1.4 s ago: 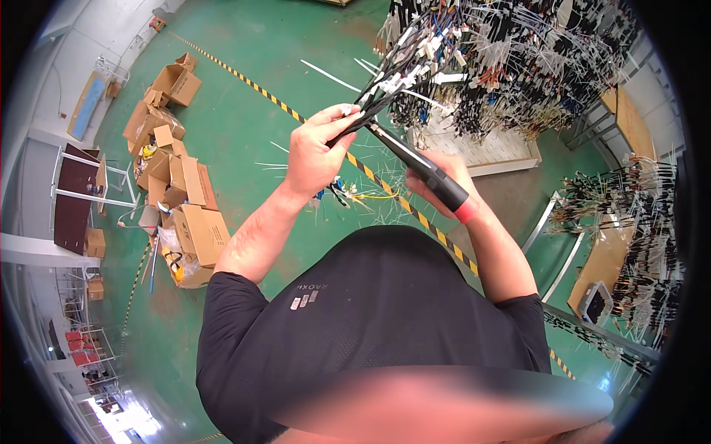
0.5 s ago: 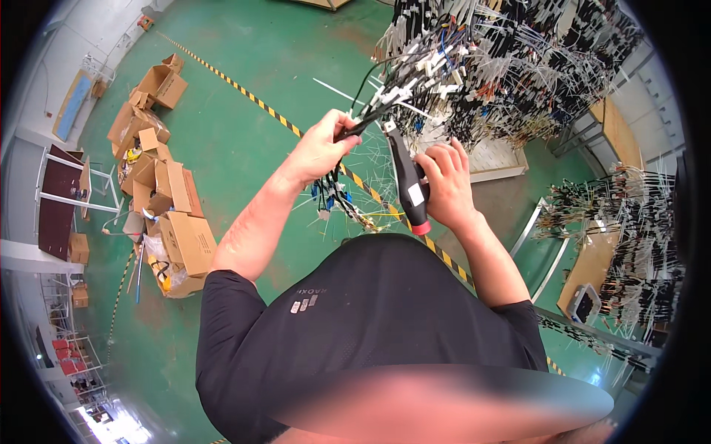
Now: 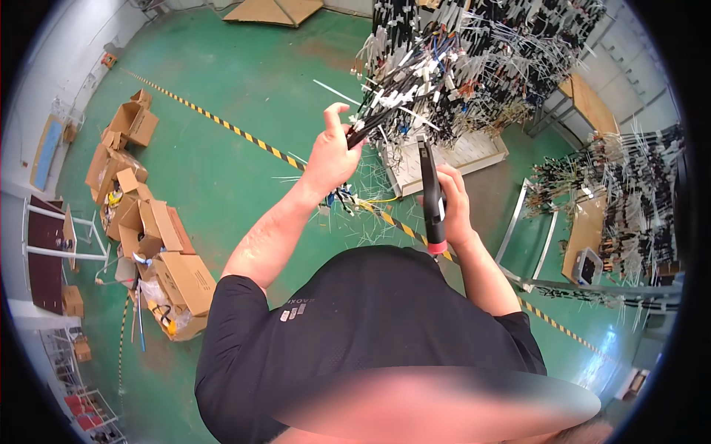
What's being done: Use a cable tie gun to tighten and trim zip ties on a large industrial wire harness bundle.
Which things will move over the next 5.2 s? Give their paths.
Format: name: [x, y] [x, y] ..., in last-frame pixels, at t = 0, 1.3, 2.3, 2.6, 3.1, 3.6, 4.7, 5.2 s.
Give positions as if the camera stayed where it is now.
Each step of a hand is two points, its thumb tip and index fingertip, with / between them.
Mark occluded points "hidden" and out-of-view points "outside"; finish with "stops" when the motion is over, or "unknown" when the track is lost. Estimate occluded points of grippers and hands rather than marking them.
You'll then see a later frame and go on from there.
black cable tie gun with red cap: [431, 196] [437, 171] [443, 165] [414, 192] [452, 144] [452, 125] [460, 151] [441, 158]
black wire harness bundle: [372, 122] [370, 127] [361, 114] [379, 128] [369, 114] [367, 112] [379, 117] [370, 108]
left hand: [361, 140]/[345, 114] [374, 147]/[365, 136] [368, 136]/[371, 141] [405, 157]/[377, 134] [372, 129]/[367, 107] [375, 121]/[368, 129] [386, 127]/[372, 127] [382, 114]/[373, 125]
right hand: [420, 198]/[430, 175] [427, 187]/[417, 161] [443, 164]/[443, 144] [425, 185]/[421, 163] [434, 165]/[426, 122] [441, 150]/[427, 119] [447, 169]/[437, 149] [439, 160]/[438, 136]

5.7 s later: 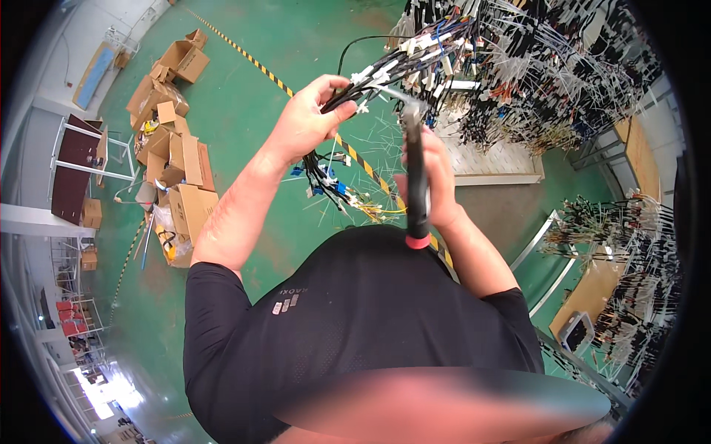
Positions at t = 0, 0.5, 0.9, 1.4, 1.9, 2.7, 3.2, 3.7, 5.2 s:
black cable tie gun with red cap: [417, 178] [434, 105] [443, 110] [502, 103] [460, 162] [435, 139] [437, 152] [447, 149] [446, 154]
black wire harness bundle: [350, 93] [358, 92] [360, 96] [368, 97] [373, 104] [378, 100] [378, 96] [383, 91] [367, 92]
left hand: [361, 109]/[352, 97] [361, 109]/[360, 90] [354, 94]/[366, 101] [362, 101]/[372, 96] [360, 99]/[379, 105] [364, 98]/[372, 80] [367, 99]/[376, 85] [364, 116]/[378, 82] [360, 107]/[366, 87]
right hand: [397, 172]/[405, 153] [403, 138]/[396, 94] [417, 141]/[409, 92] [477, 144]/[461, 97] [441, 174]/[434, 142] [413, 148]/[405, 118] [421, 154]/[409, 125] [430, 155]/[445, 154] [424, 167]/[418, 138]

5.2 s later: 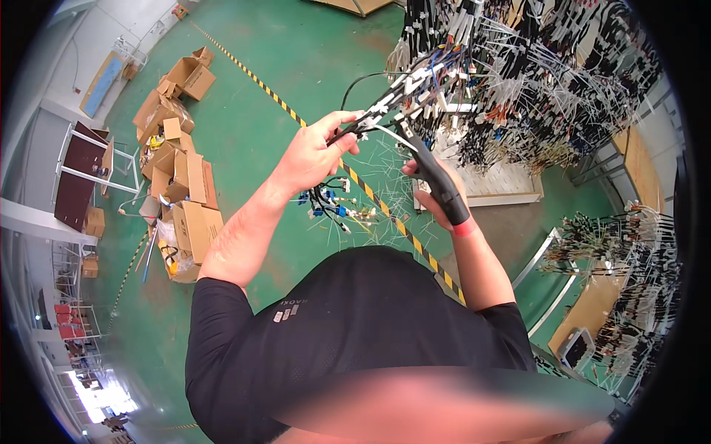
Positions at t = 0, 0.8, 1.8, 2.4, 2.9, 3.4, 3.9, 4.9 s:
black cable tie gun with red cap: [438, 181] [455, 167] [449, 176] [442, 185] [440, 183] [441, 180] [417, 193] [395, 174]
black wire harness bundle: [361, 122] [371, 134] [375, 129] [367, 122] [364, 125] [365, 129] [359, 124] [374, 128]
left hand: [354, 137]/[360, 116] [373, 152]/[360, 139] [376, 149]/[374, 138] [369, 140]/[371, 139] [367, 141]/[368, 143] [369, 151]/[371, 144] [355, 141]/[358, 145] [365, 152]/[365, 150]
right hand: [416, 194]/[410, 165] [451, 202]/[428, 167] [448, 197]/[423, 165] [434, 202]/[419, 173] [428, 199]/[416, 169] [418, 191]/[415, 173] [411, 195]/[418, 181] [394, 186]/[376, 160]

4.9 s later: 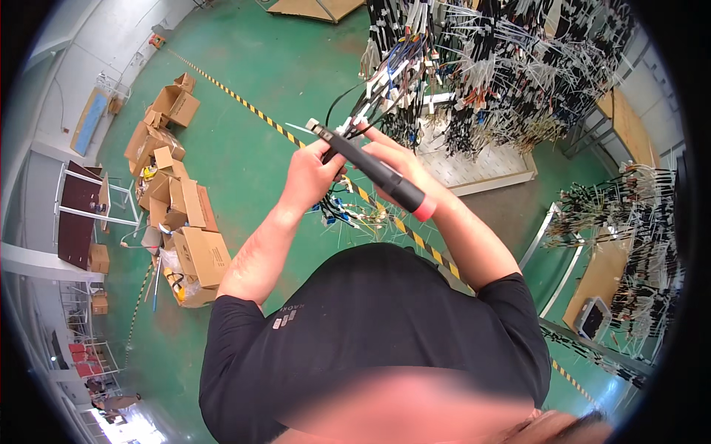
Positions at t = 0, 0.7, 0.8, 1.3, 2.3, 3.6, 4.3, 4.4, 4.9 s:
black cable tie gun with red cap: [375, 170] [395, 128] [426, 120] [427, 168] [421, 184] [410, 202] [427, 162] [430, 159] [478, 180]
black wire harness bundle: [350, 129] [353, 138] [347, 138] [343, 144] [341, 141] [345, 134] [379, 179] [376, 178] [391, 155]
left hand: [345, 153]/[346, 151] [344, 147]/[350, 151] [337, 141]/[341, 158] [331, 144]/[349, 149] [339, 149]/[339, 167] [361, 172]/[342, 159] [369, 203]/[394, 197] [371, 202]/[400, 207] [383, 183]/[377, 146]
right hand: [376, 181]/[355, 159] [393, 168]/[370, 128] [417, 174]/[387, 137] [419, 178]/[399, 160] [406, 186]/[415, 175] [403, 193]/[405, 178] [410, 201]/[400, 151] [415, 201]/[404, 152] [457, 213]/[456, 174]

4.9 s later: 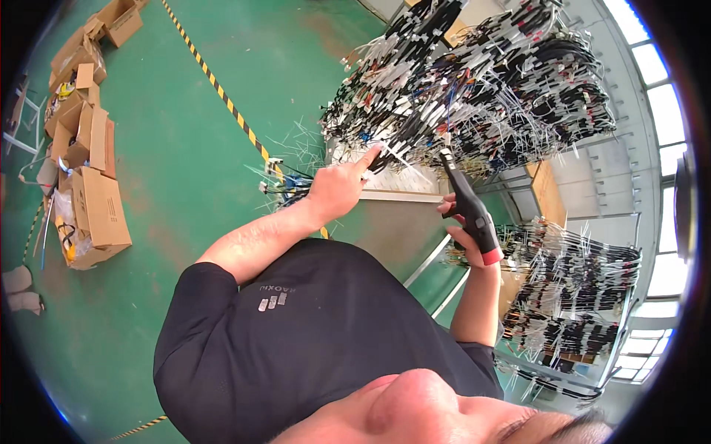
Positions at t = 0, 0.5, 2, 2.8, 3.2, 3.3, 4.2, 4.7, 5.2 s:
black cable tie gun with red cap: [470, 209] [431, 182] [368, 179] [383, 109] [404, 78] [396, 81] [398, 228] [369, 272] [384, 269]
black wire harness bundle: [383, 158] [360, 140] [355, 154] [314, 127] [321, 98] [314, 103] [281, 162] [265, 153] [311, 197]
left hand: [365, 181]/[374, 145] [335, 153]/[365, 126] [319, 189]/[333, 173] [274, 213]/[262, 153] [283, 202]/[291, 175] [279, 214]/[285, 199] [231, 259]/[241, 246] [225, 267]/[231, 246] [281, 262]/[280, 255]
right hand: [447, 230]/[449, 197] [413, 210]/[407, 179] [347, 206]/[344, 168] [357, 143]/[345, 105] [371, 102]/[363, 61] [370, 108]/[361, 68] [375, 251]/[373, 225] [356, 287]/[352, 271] [370, 288]/[362, 263]

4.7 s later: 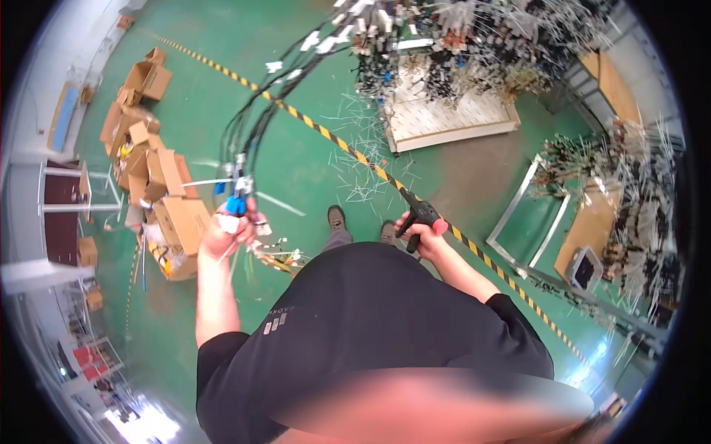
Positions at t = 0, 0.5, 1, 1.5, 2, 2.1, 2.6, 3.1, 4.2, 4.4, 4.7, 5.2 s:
black cable tie gun with red cap: [422, 213] [409, 200] [367, 212] [363, 196] [357, 199] [355, 201] [357, 220] [358, 225] [368, 176] [353, 175] [362, 183] [362, 180]
black wire harness bundle: [258, 122] [306, 144] [301, 151] [278, 161] [272, 163] [274, 161] [283, 174] [279, 169] [307, 170] [302, 173] [284, 162] [303, 176]
left hand: [248, 223]/[252, 205] [295, 210]/[297, 205] [298, 204]/[304, 203] [266, 203]/[284, 203] [265, 198]/[274, 205] [268, 198]/[281, 201] [283, 212]/[292, 215] [278, 210]/[283, 204] [308, 204]/[313, 194] [306, 203]/[315, 199] [284, 185]/[290, 181] [311, 213]/[324, 212]
right hand: [410, 231]/[404, 215] [398, 224]/[383, 198] [358, 241]/[338, 213] [352, 220]/[334, 195] [346, 223]/[329, 198] [343, 227]/[327, 202] [341, 237]/[329, 220] [357, 231]/[345, 206] [347, 199]/[337, 175] [335, 210]/[326, 173] stops

